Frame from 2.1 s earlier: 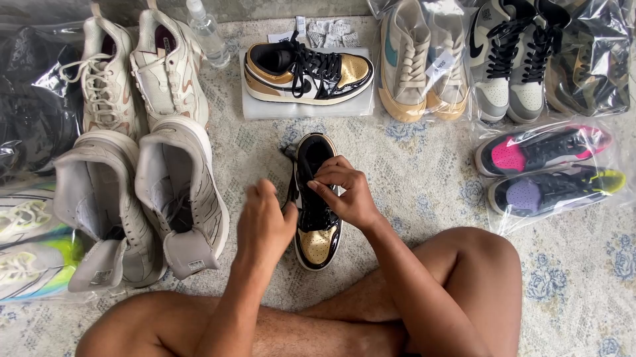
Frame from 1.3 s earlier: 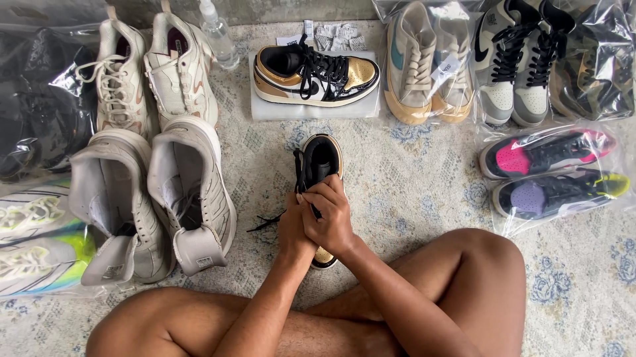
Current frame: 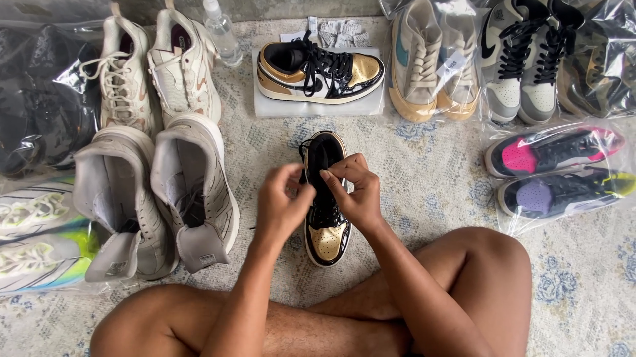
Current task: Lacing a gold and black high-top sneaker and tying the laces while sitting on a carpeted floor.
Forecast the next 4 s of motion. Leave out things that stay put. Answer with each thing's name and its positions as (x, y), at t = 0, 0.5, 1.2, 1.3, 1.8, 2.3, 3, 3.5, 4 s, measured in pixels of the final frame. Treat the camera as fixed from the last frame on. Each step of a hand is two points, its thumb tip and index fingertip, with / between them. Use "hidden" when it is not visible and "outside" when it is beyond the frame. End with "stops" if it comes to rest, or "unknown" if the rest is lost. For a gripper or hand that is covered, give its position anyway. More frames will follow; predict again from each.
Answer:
left hand: (311, 186)/(302, 168) (320, 154)/(325, 161) (334, 208)/(297, 162) (339, 209)/(304, 155) (333, 206)/(310, 175) (324, 204)/(322, 199) (316, 210)/(319, 205) (322, 208)/(322, 208) (318, 210)/(317, 211)
right hand: (323, 172)/(323, 174) (315, 178)/(315, 180) (321, 176)/(321, 181) (318, 177)/(317, 182) (322, 176)/(322, 179) (322, 179)/(321, 180) (337, 208)/(331, 202) (337, 211)/(331, 204) (340, 219)/(339, 213)

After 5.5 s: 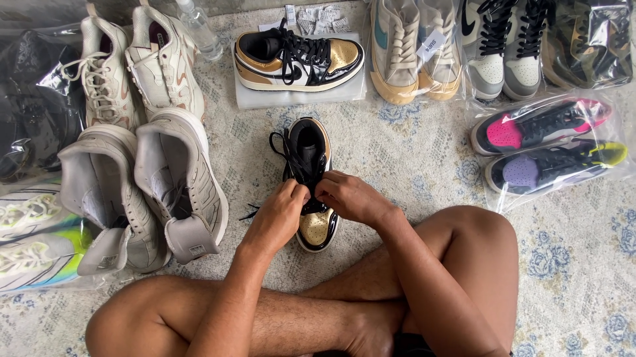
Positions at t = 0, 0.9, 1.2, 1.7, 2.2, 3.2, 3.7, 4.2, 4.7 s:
left hand: (300, 202)/(304, 200) (300, 208)/(301, 205) (305, 210)/(307, 206) (298, 214)/(300, 206) (309, 212)/(301, 202) (308, 218)/(289, 205) (308, 219)/(290, 201) (306, 206)/(309, 202) (310, 215)/(306, 206)
right hand: (321, 199)/(319, 197) (320, 202)/(320, 197) (318, 202)/(318, 199) (322, 213)/(323, 206) (323, 220)/(335, 214) (319, 221)/(339, 218) (320, 218)/(338, 216) (319, 219)/(337, 216) (313, 219)/(339, 215)

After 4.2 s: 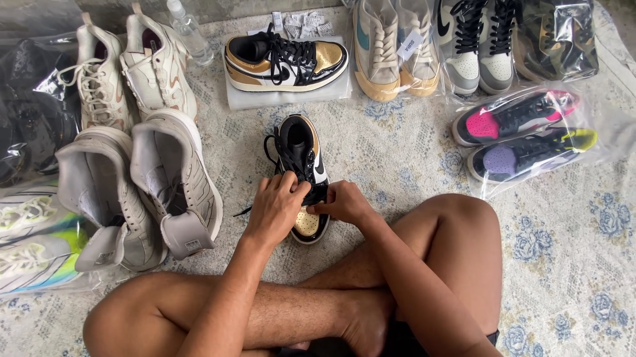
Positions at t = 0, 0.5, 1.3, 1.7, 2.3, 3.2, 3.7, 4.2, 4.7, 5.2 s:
left hand: (298, 200)/(301, 195) (303, 209)/(299, 200) (295, 203)/(295, 201) (291, 203)/(296, 199) (295, 202)/(296, 200) (292, 196)/(292, 195) (291, 195)/(289, 186) (300, 192)/(291, 186) (295, 191)/(291, 184) (299, 187)/(300, 183)
right hand: (311, 212)/(329, 210) (305, 213)/(331, 209) (305, 212)/(324, 202) (306, 206)/(309, 204) (311, 205)/(312, 204) (321, 188)/(318, 183) (311, 193)/(308, 190) (314, 190)/(316, 188) (321, 187)/(324, 185) (311, 189)/(315, 197)

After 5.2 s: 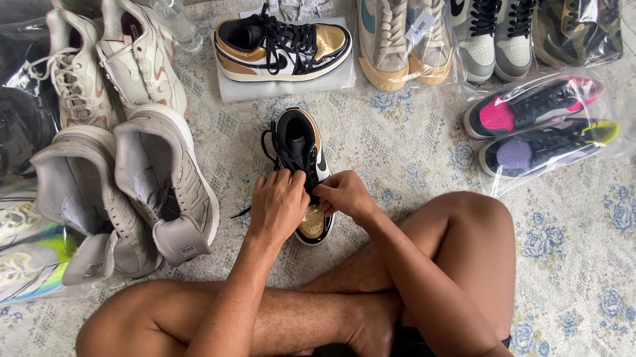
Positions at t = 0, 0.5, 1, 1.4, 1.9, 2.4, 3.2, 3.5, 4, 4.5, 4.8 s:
left hand: (300, 188)/(300, 184) (295, 191)/(298, 185) (288, 192)/(292, 191) (293, 190)/(291, 189) (296, 183)/(287, 177) (296, 187)/(287, 186) (302, 186)/(286, 175) (302, 185)/(282, 168) (303, 184)/(278, 161) stops
right hand: (312, 190)/(317, 197) (315, 188)/(317, 196) (317, 195)/(316, 197) (316, 193)/(317, 196) (313, 181)/(308, 173) (311, 176)/(312, 181) (306, 181)/(313, 177) (305, 169)/(328, 129) (307, 164)/(314, 133) (313, 161)/(315, 128) (303, 157)/(305, 142)

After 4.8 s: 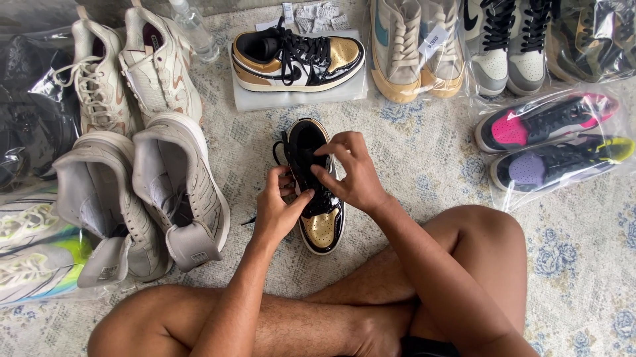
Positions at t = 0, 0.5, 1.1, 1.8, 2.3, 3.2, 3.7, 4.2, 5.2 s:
left hand: (313, 193)/(289, 170) (328, 192)/(288, 159) (331, 191)/(289, 164) (310, 180)/(291, 173) (312, 179)/(305, 176) (308, 181)/(295, 147) (342, 202)/(289, 168) (343, 203)/(292, 172) (344, 204)/(296, 175)
right hand: (316, 168)/(319, 152) (309, 175)/(317, 173) (302, 168)/(309, 168) (308, 162)/(311, 161) (314, 155)/(317, 153) (306, 161)/(307, 150) (306, 187)/(312, 164) (325, 180)/(318, 160) (303, 177)/(321, 168)

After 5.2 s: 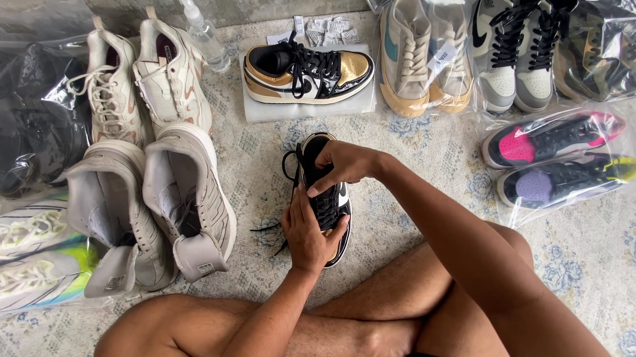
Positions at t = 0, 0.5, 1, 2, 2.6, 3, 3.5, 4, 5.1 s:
black shoelace: (324, 205) (325, 205) (326, 205) (322, 207) (320, 205) (324, 204) (329, 204) (337, 207) (326, 209)
left hand: (350, 218)/(303, 187) (349, 217)/(305, 186) (350, 217)/(304, 188) (344, 220)/(299, 177) (319, 193)/(311, 182) (318, 193)/(311, 171) (322, 195)/(307, 148) (306, 173)/(290, 144) (317, 201)/(312, 206)
right hand: (311, 190)/(329, 181) (316, 182)/(338, 179) (312, 185)/(330, 183) (332, 186)/(336, 167) (323, 198)/(328, 188) (326, 199)/(335, 196) (328, 208)/(328, 164) (395, 167)/(383, 155) (335, 202)/(338, 206)

